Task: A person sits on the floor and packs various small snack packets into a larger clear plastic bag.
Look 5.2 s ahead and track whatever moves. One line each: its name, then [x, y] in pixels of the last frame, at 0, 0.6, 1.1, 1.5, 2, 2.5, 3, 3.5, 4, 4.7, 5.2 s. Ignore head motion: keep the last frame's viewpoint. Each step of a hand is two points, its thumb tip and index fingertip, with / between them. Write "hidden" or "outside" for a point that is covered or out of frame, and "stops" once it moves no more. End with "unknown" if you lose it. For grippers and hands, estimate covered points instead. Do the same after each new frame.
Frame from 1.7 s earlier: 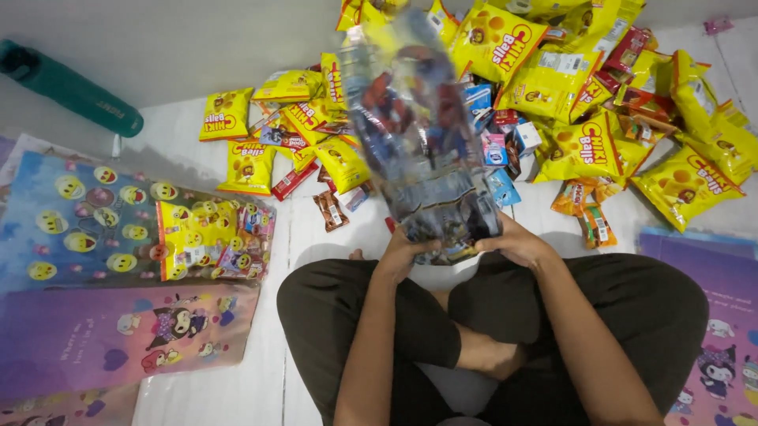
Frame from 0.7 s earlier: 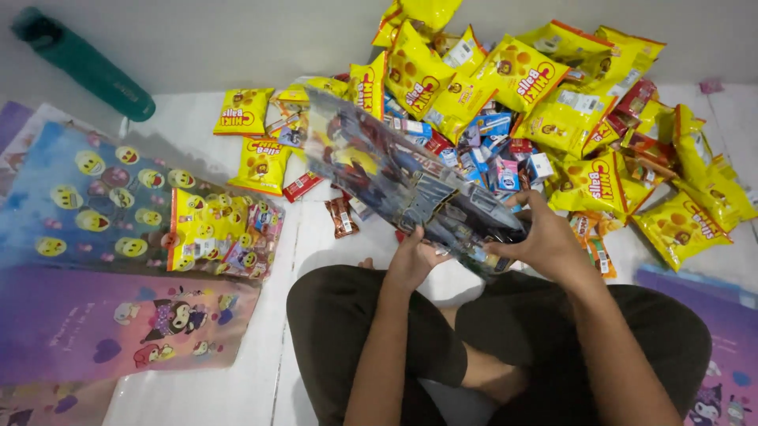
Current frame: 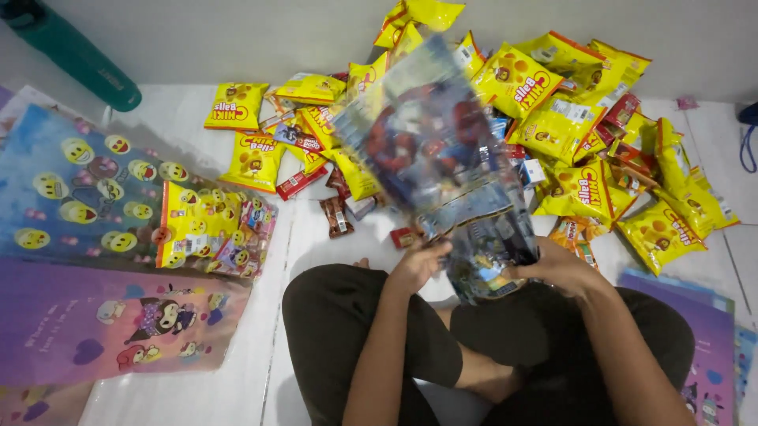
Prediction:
Spider-Man printed plastic bag: [441, 172] [474, 173] [439, 168] [466, 173] [455, 167] [466, 157] [474, 165] [475, 180] [481, 171] [515, 167] [517, 171]
left hand: [438, 239]/[443, 234] [455, 262]/[442, 232] [444, 262]/[440, 242] [452, 252]/[448, 234] [464, 265]/[456, 234] [448, 259]/[443, 236] [443, 237]/[429, 208] [419, 231]/[428, 223] [464, 268]/[447, 222] [448, 281]/[450, 260] [453, 275]/[445, 271]
right hand: [495, 275]/[497, 255] [529, 264]/[521, 261] [543, 249]/[494, 238] [475, 276]/[479, 254] [504, 262]/[500, 239] [509, 275]/[507, 246] [509, 277]/[504, 267] [504, 283]/[495, 269] [507, 283]/[505, 253] [520, 277]/[522, 247] [532, 262]/[537, 247]

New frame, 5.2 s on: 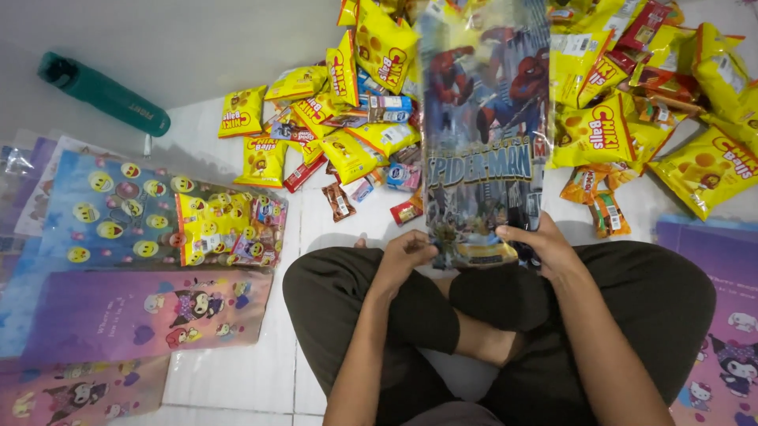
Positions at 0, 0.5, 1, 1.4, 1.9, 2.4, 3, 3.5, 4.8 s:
Spider-Man printed plastic bag: [483, 133] [502, 146] [473, 139] [458, 147] [441, 150] [450, 143] [458, 167] [460, 191] [472, 202]
left hand: [435, 247]/[430, 244] [436, 247]/[427, 232] [438, 257]/[435, 231] [435, 240]/[425, 211] [450, 264]/[428, 214] [448, 240]/[432, 215] [427, 233]/[411, 212] [420, 213]/[407, 202] [411, 221]/[421, 225]
right hand: [500, 227]/[509, 211] [501, 224]/[513, 207] [487, 253]/[497, 215] [486, 250]/[497, 213] [441, 246]/[485, 207] [459, 230]/[468, 209] [478, 207]/[484, 206] [496, 191]/[501, 182] [511, 167]/[502, 128]

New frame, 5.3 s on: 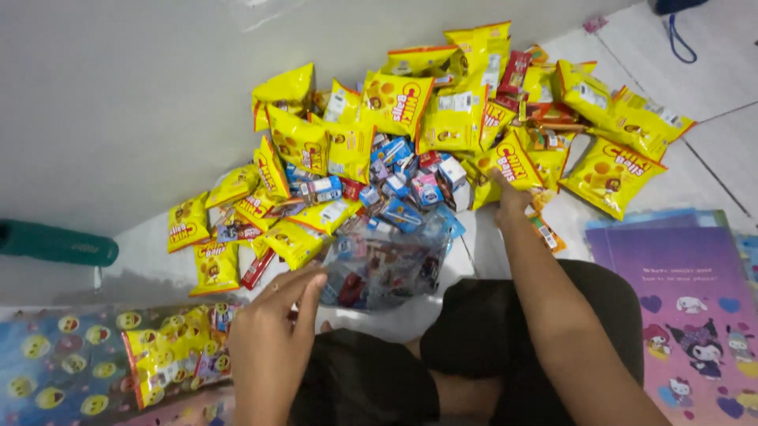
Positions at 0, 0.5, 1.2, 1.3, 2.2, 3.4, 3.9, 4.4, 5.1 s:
Spider-Man printed plastic bag: [381, 266] [372, 269] [362, 299] [362, 301] [355, 320] [401, 245] [390, 251] [335, 243] outside
yellow Chiki Balls snack packet: [503, 169] [515, 173] [418, 137] [393, 153] [372, 241] [404, 266] [389, 275] [330, 270] outside
left hand: [320, 280]/[323, 272] [310, 287]/[316, 279] [307, 303]/[307, 296] [306, 308]/[310, 292] [289, 315]/[293, 285] [389, 298]/[374, 287] [367, 282]/[363, 287] [292, 283]/[294, 277] outside
right hand: [494, 162]/[531, 199] [507, 191]/[546, 182] [459, 165]/[450, 113] [436, 176]/[424, 118] [395, 242]/[388, 205] [417, 283]/[415, 258] [419, 261]/[430, 263] [437, 231]/[422, 225] [450, 297]/[472, 298]

